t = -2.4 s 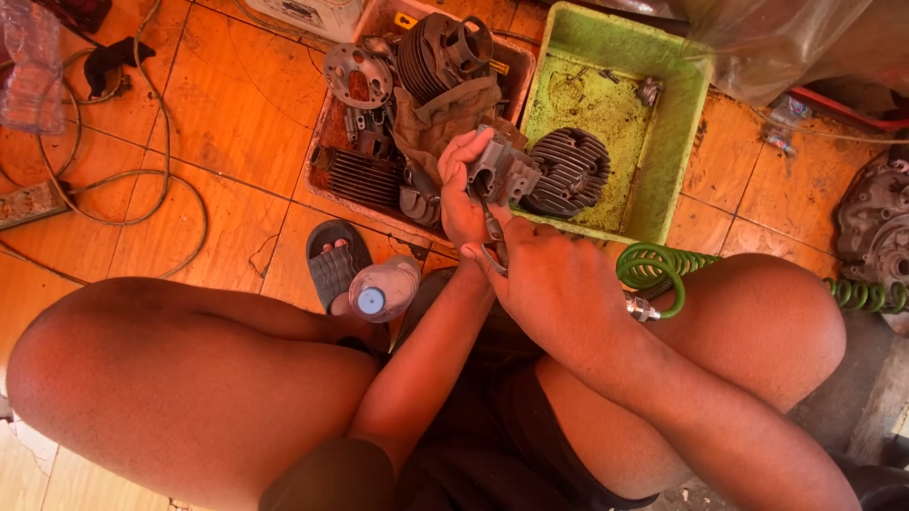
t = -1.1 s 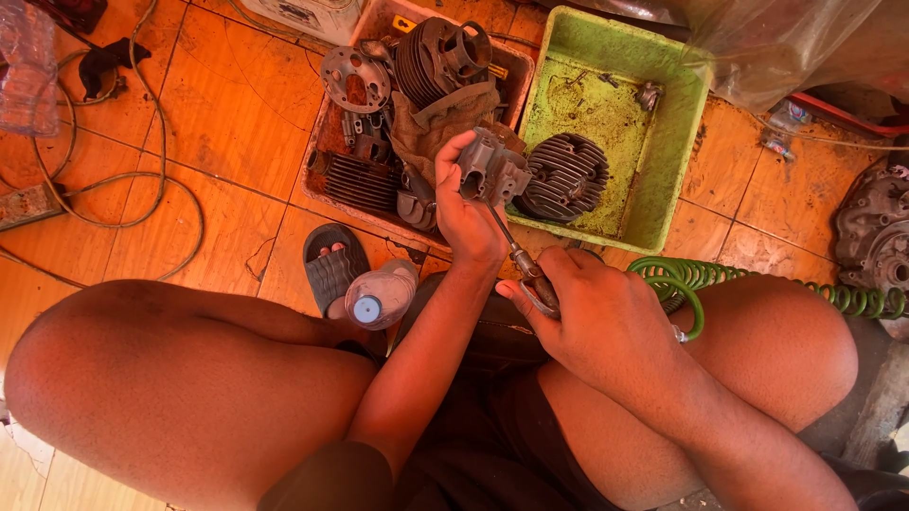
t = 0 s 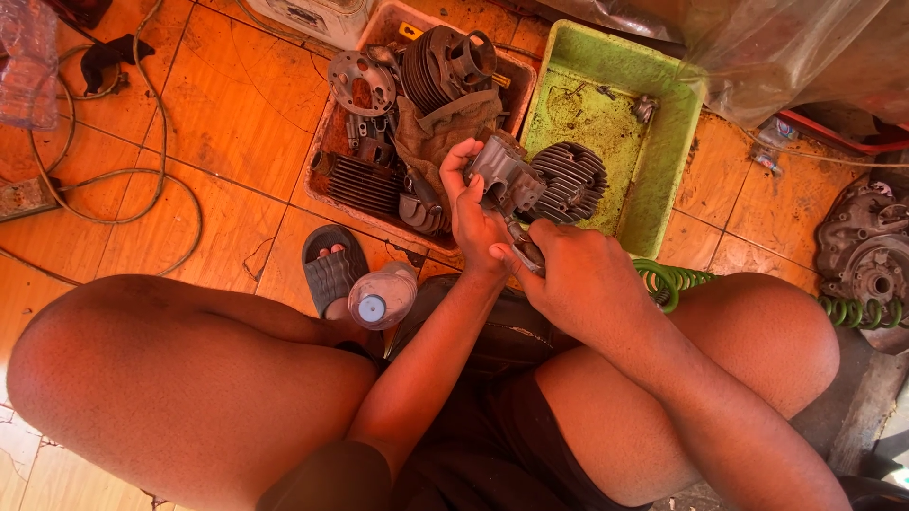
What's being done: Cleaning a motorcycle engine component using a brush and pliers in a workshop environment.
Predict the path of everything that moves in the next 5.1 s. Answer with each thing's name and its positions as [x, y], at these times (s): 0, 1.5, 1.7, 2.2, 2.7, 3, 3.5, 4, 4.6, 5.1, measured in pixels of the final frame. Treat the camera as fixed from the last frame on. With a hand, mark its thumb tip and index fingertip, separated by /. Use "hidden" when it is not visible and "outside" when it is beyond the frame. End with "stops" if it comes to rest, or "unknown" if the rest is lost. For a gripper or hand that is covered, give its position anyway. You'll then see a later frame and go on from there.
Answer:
grey metal engine housing with bores: [506, 175] [522, 154] [533, 157] [543, 159] [561, 163] [555, 163] [552, 166] [547, 167] [543, 168] [595, 191]
metal air blow gun: [523, 244] [642, 257] [619, 263] [602, 265] [591, 252] [592, 259] [570, 253] [567, 250] [566, 243] [638, 259]
left hand: [476, 177]/[471, 142] [554, 177]/[496, 113] [555, 176]/[519, 114] [560, 178]/[530, 121] [578, 183]/[545, 130] [582, 182]/[541, 123] [581, 181]/[533, 118] [570, 182]/[530, 121] [570, 198]/[530, 132] [621, 188]/[580, 147]
right hand: [503, 248]/[539, 258] [617, 274]/[640, 277] [594, 276]/[627, 279] [583, 271]/[608, 273] [568, 259]/[602, 263] [572, 265]/[605, 275] [548, 259]/[586, 267] [546, 254]/[583, 265] [547, 254]/[576, 251] [617, 268]/[633, 253]

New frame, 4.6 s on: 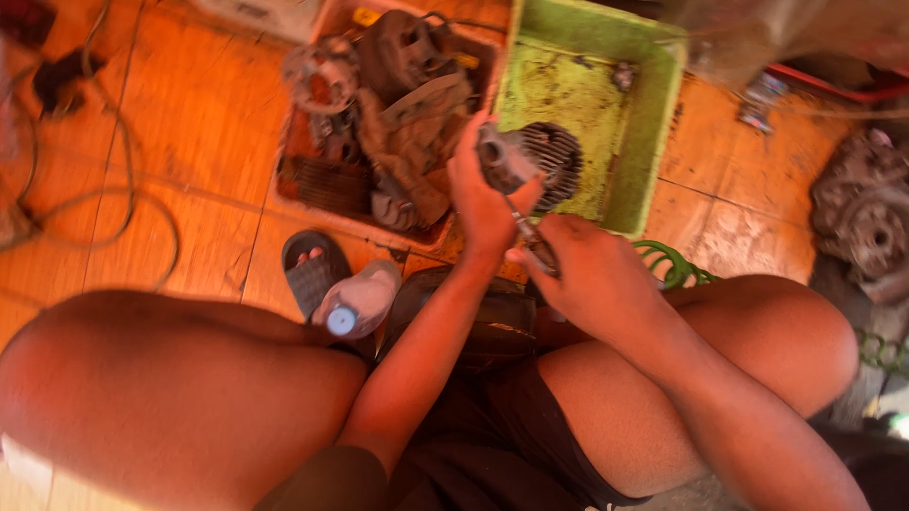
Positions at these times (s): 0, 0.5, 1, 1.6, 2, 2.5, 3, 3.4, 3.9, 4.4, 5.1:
grey metal engine housing with bores: [506, 159] [548, 175] [638, 214] [655, 236] [628, 223] [510, 244] [439, 212] [419, 200] [442, 232] [482, 230] [472, 240]
metal air blow gun: [531, 238] [607, 249] [728, 246] [674, 291] [762, 334] hidden hidden hidden hidden hidden hidden
left hand: [537, 188]/[487, 122] [590, 172]/[545, 131] [670, 189]/[653, 182] [678, 193]/[699, 209] [644, 176]/[685, 176] [465, 194]/[557, 158] [364, 170]/[422, 126] [336, 147]/[393, 94] [378, 226]/[432, 134] [477, 228]/[457, 144] [423, 206]/[449, 202]
right hand: [512, 252]/[544, 245] [587, 260]/[604, 242] [709, 272]/[726, 254] [655, 289]/[698, 282] [713, 278]/[739, 277] [797, 378]/[709, 236] [462, 270]/[460, 252] [430, 268]/[421, 280] [472, 247]/[461, 194] [496, 228]/[494, 190] [502, 185]/[481, 169]

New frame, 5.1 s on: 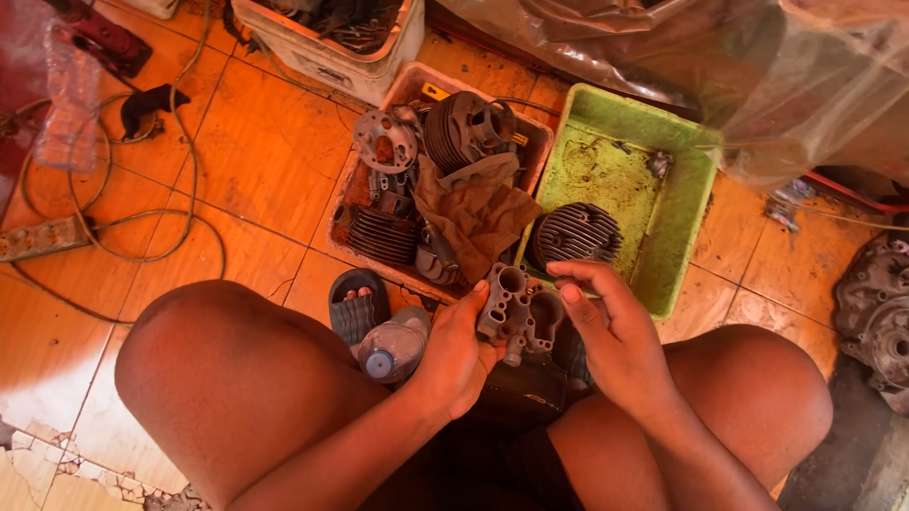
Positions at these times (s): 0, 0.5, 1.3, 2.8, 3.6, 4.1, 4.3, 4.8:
grey metal engine housing with bores: [520, 311] [519, 308] [573, 163] [529, 132] stops
small round metal engine part: [659, 165] [659, 165] [659, 165] [659, 165] [659, 165] [659, 165] [659, 165] [601, 169]
left hand: [486, 280]/[505, 275] [494, 307]/[513, 293] [508, 330]/[523, 367] [522, 332]/[521, 347] [491, 318]/[479, 300] [444, 240]/[428, 241] [438, 246]/[429, 243] [478, 244]/[474, 238]
right hand: [573, 280]/[551, 261] [517, 321]/[515, 301] [566, 176]/[567, 151] [517, 150]/[541, 104] [657, 177]/[668, 197] [642, 183]/[658, 173] [637, 189]/[631, 193] [612, 174]/[612, 185]

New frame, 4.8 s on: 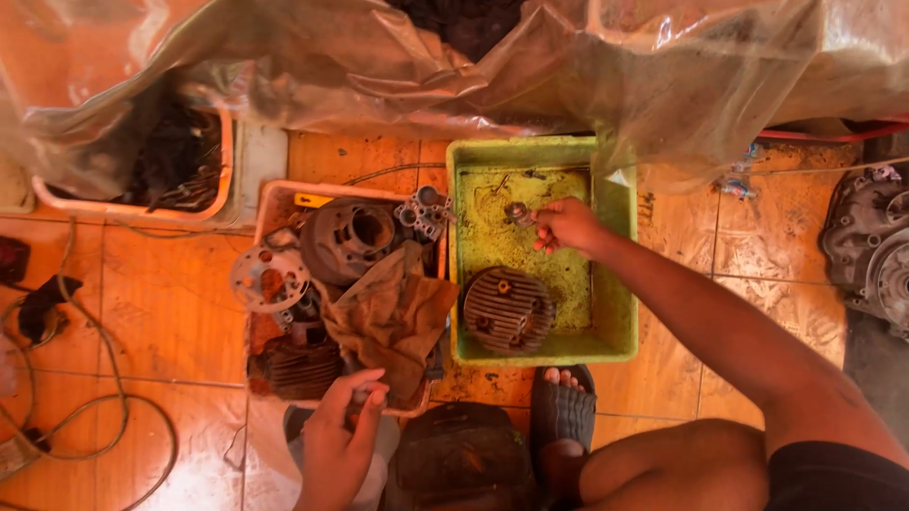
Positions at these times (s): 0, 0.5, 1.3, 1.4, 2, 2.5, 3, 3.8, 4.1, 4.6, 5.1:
small round metal engine part: [520, 214] [431, 379] [277, 442] [274, 413] [286, 401] [161, 436] outside [230, 422] [239, 415] [237, 469] [311, 493]
brown rag: [386, 315] [386, 315] [386, 315] [404, 344] [377, 366] outside outside [346, 362] [292, 347] stops
paintbrush with black-tipped wooden handle: hidden hidden hidden hidden outside outside outside outside [364, 424] outside outside
left hand: [376, 391]/[379, 371] outside [260, 452]/[273, 389] [255, 421]/[267, 366] [266, 400]/[288, 358] [100, 445]/[161, 390] outside/[207, 470] [193, 404]/[249, 364] [183, 390]/[259, 357] [197, 436]/[257, 422] [277, 464]/[341, 441]
right hand: [533, 217]/[536, 230] [451, 363]/[483, 372] [409, 322]/[420, 290] [414, 317]/[425, 272] [361, 323]/[396, 329] [280, 509]/outside [493, 456]/[441, 451] [352, 315]/[345, 290] [415, 359]/[449, 373] [412, 358]/[411, 347] outside

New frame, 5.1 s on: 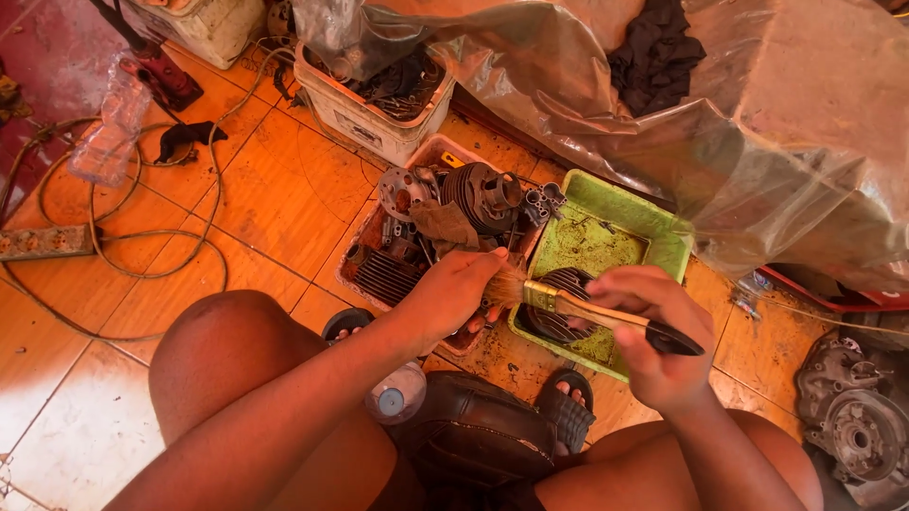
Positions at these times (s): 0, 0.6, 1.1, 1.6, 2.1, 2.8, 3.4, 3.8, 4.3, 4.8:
small round metal engine part: [493, 291] [500, 290] [497, 273] [500, 278] [501, 276] [498, 280] [504, 285] [509, 303] [514, 252] [512, 264]
paintbrush with black-tipped wooden handle: [585, 309] [600, 266] [592, 241] [591, 254] [606, 253] [622, 251] [721, 354] [702, 425] [651, 279] [623, 260]
left hand: [497, 252]/[518, 272] [505, 236]/[524, 305] [504, 220]/[515, 294] [510, 224]/[520, 297] [510, 222]/[530, 292] [499, 219]/[528, 289] [500, 251]/[539, 265] [520, 242]/[527, 275] [506, 213]/[524, 228] [507, 222]/[526, 238]
right hand: [611, 326]/[604, 289] [587, 302]/[560, 293] [575, 289]/[555, 277] [573, 301]/[558, 288] [582, 297]/[566, 283] [593, 289]/[569, 277] [703, 326]/[687, 303] [712, 413]/[670, 370] [625, 309]/[595, 285] [612, 297]/[586, 274]

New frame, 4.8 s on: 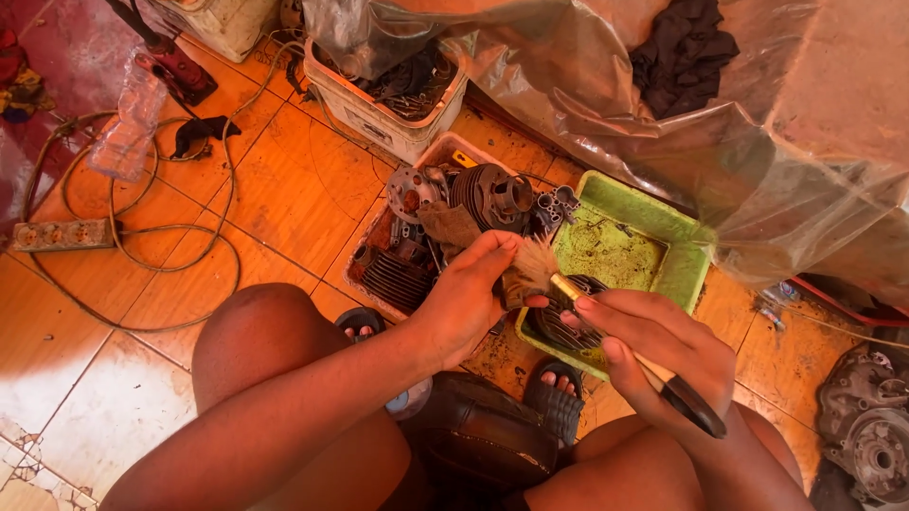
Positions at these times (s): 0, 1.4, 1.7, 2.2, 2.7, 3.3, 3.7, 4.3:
paintbrush with black-tipped wooden handle: [614, 334] [643, 352] [644, 351] [641, 355] [641, 341] [634, 336] [634, 347] [629, 344]
left hand: [511, 243]/[529, 260] [541, 275]/[547, 329] [550, 281]/[556, 287] [548, 283]/[550, 318] [557, 300]/[548, 312] [547, 305]/[549, 319] [550, 307]/[551, 324] [552, 304]/[549, 333]
right hand: [612, 341]/[586, 312] [630, 346]/[600, 331] [622, 344]/[592, 326] [632, 345]/[601, 338] [636, 321]/[604, 333] [623, 320]/[598, 320] [626, 331]/[597, 343] [613, 330]/[588, 339]

